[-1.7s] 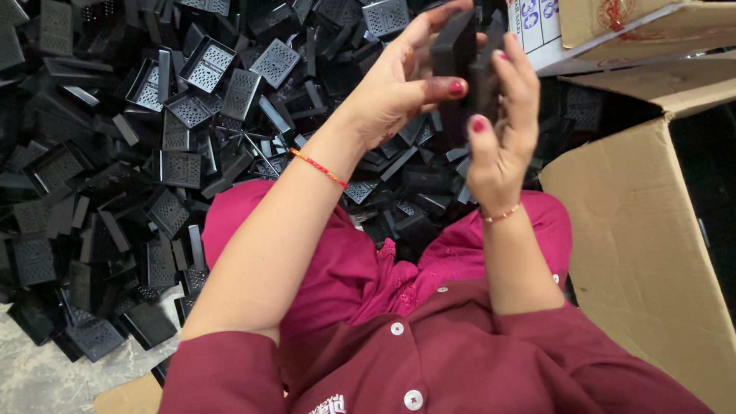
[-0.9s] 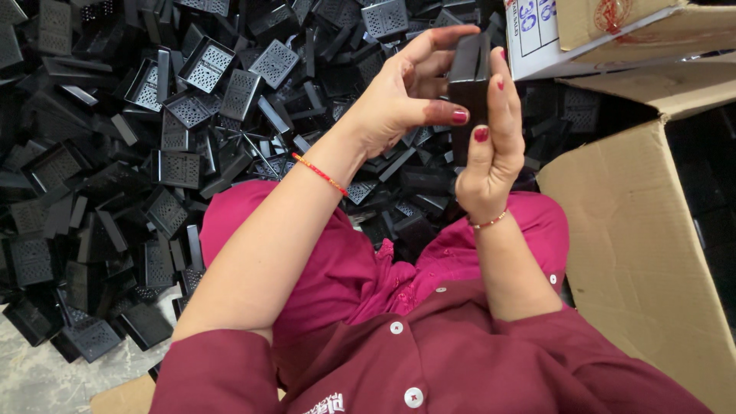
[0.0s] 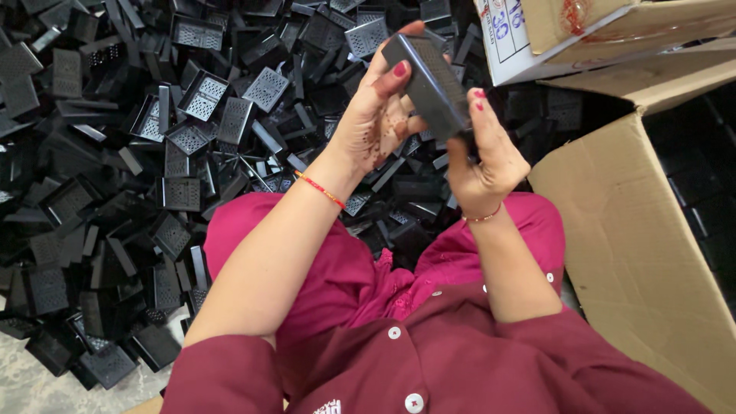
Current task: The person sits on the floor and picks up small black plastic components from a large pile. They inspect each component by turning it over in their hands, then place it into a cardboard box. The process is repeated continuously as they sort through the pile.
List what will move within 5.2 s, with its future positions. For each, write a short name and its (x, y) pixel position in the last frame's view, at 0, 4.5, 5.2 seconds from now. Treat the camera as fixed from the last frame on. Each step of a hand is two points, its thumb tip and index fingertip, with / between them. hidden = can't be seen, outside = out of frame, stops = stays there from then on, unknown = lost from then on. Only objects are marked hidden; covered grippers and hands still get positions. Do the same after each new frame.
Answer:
right hand: (459, 129)/(478, 99) (336, 163)/(328, 139) (399, 132)/(399, 96)

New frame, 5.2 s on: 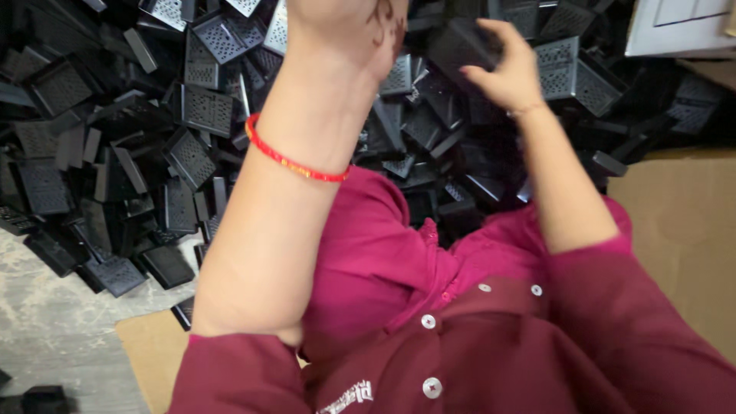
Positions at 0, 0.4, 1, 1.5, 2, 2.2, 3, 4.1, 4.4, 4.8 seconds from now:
black perforated plastic tray: hidden outside (374, 67) (388, 70) (359, 46) (363, 54) (447, 58) (701, 146) outside outside
black plastic case half: (462, 48) (528, 70) hidden hidden hidden hidden hidden hidden hidden hidden
black perforated plastic lid: hidden hidden hidden hidden hidden hidden (553, 26) outside outside outside
right hand: (466, 71)/(483, 22) (530, 96)/(545, 39) (499, 71)/(514, 24) outside unknown

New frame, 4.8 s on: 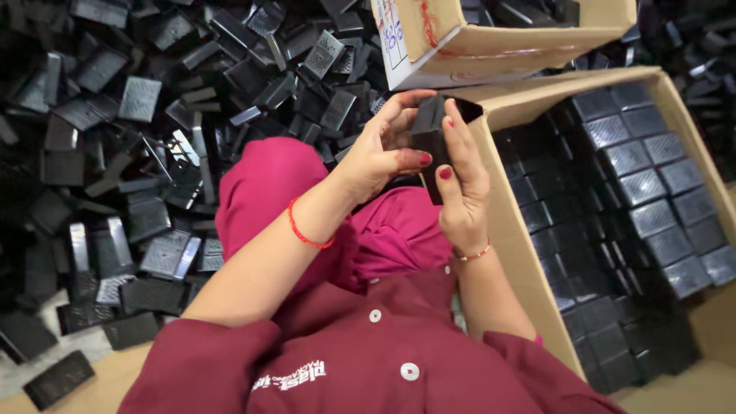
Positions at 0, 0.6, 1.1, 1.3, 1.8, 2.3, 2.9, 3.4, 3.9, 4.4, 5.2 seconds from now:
black perforated plastic tray: (429, 147) (382, 146) (371, 150) (366, 180) hidden hidden hidden hidden hidden hidden hidden
black perforated plastic lid: (440, 145) (392, 144) (374, 147) (370, 177) hidden hidden hidden hidden hidden hidden hidden
small cardboard box with white label: (504, 34) (504, 34) (504, 34) (504, 34) (504, 34) (456, 73) (365, 85) (322, 79) (353, 77) stops
small stack of black plastic cases: hidden hidden hidden hidden hidden hidden hidden hidden hidden (407, 108) (450, 63)
left hand: (424, 162)/(430, 94) (378, 149)/(379, 97) (331, 123)/(349, 112) (321, 123)/(355, 151) (329, 106)/(356, 104) (296, 106)/(326, 96) (294, 86)/(312, 84) (267, 86)/(282, 88) (400, 22)/(390, 37) (418, 99)/(425, 82) (398, 49)/(401, 29)
right hand: (441, 167)/(447, 121) (378, 213)/(402, 120) (395, 184)/(407, 158) (367, 218)/(374, 181) unknown

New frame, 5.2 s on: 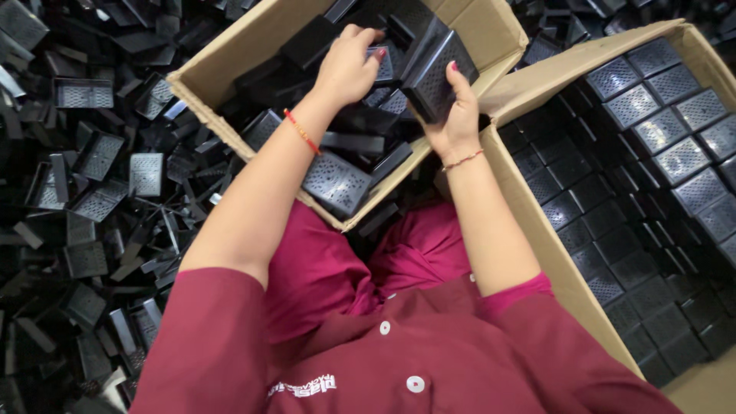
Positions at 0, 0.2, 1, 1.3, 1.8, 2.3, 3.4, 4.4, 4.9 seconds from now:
small stack of black plastic cases: (437, 72) (438, 82) (508, 137) (608, 213) (728, 290) (735, 255) outside stops
black perforated plastic case: hidden hidden hidden hidden hidden hidden hidden (472, 33) outside
left hand: (382, 54)/(381, 32) (381, 96)/(382, 54) (511, 117)/(493, 82) (616, 209)/(590, 175) (561, 302)/(564, 272) (557, 309)/(556, 281) (402, 45)/(394, 29) (376, 96)/(358, 57) unknown
right hand: (449, 66)/(434, 58) (457, 76)/(436, 68) (520, 129)/(527, 103) (598, 239)/(606, 222) outside/(725, 289) outside/(730, 248) (497, 94)/(498, 67) (469, 59)/(488, 38) outside

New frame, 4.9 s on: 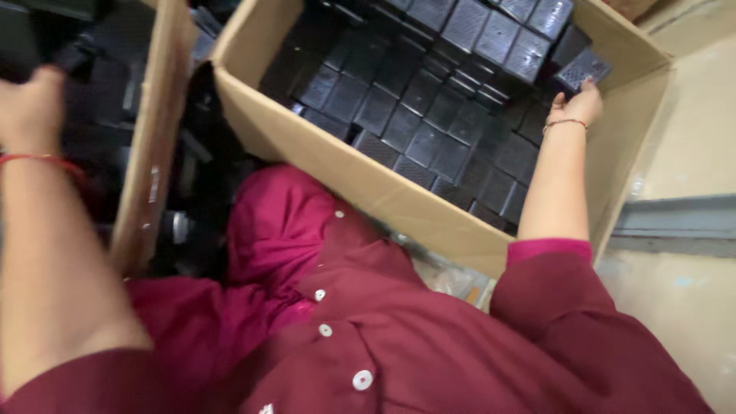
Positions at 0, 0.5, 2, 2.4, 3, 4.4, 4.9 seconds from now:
black perforated plastic case: (583, 71) (564, 45) hidden hidden hidden (409, 117) (409, 117)
tall stack of black plastic cases: hidden hidden (58, 84) (91, 101) (106, 76) (124, 66) (134, 78)
right hand: (595, 71)/(590, 67) (569, 50)/(572, 47) (62, 73)/(56, 65) (78, 85)/(66, 48) (101, 47)/(82, 57) (129, 41)/(107, 38) (120, 58)/(94, 54)

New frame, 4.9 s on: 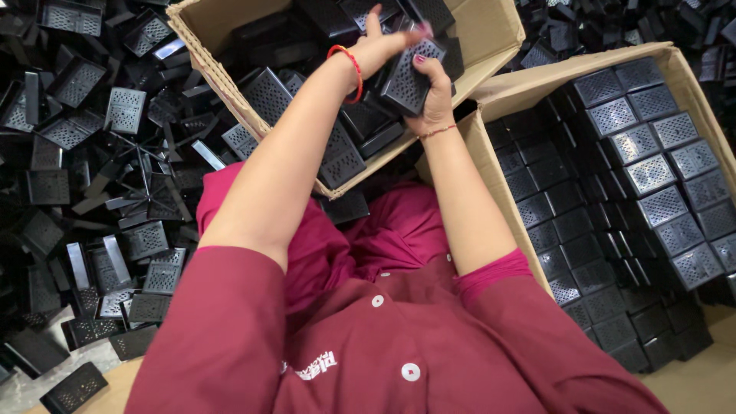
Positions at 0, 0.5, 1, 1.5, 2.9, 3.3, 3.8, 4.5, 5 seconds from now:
tall stack of black plastic cases: (412, 74) (416, 55) (422, 58) (477, 121) (432, 230) (428, 224) (529, 211) (581, 241) (439, 224)
right hand: (420, 59)/(404, 45) (439, 54)/(415, 40) (453, 60)/(427, 41) (489, 146)/(477, 98) (416, 272)/(473, 210) (404, 267)/(437, 209) (506, 257)/(600, 204) (582, 286)/(643, 249) (427, 257)/(483, 215)

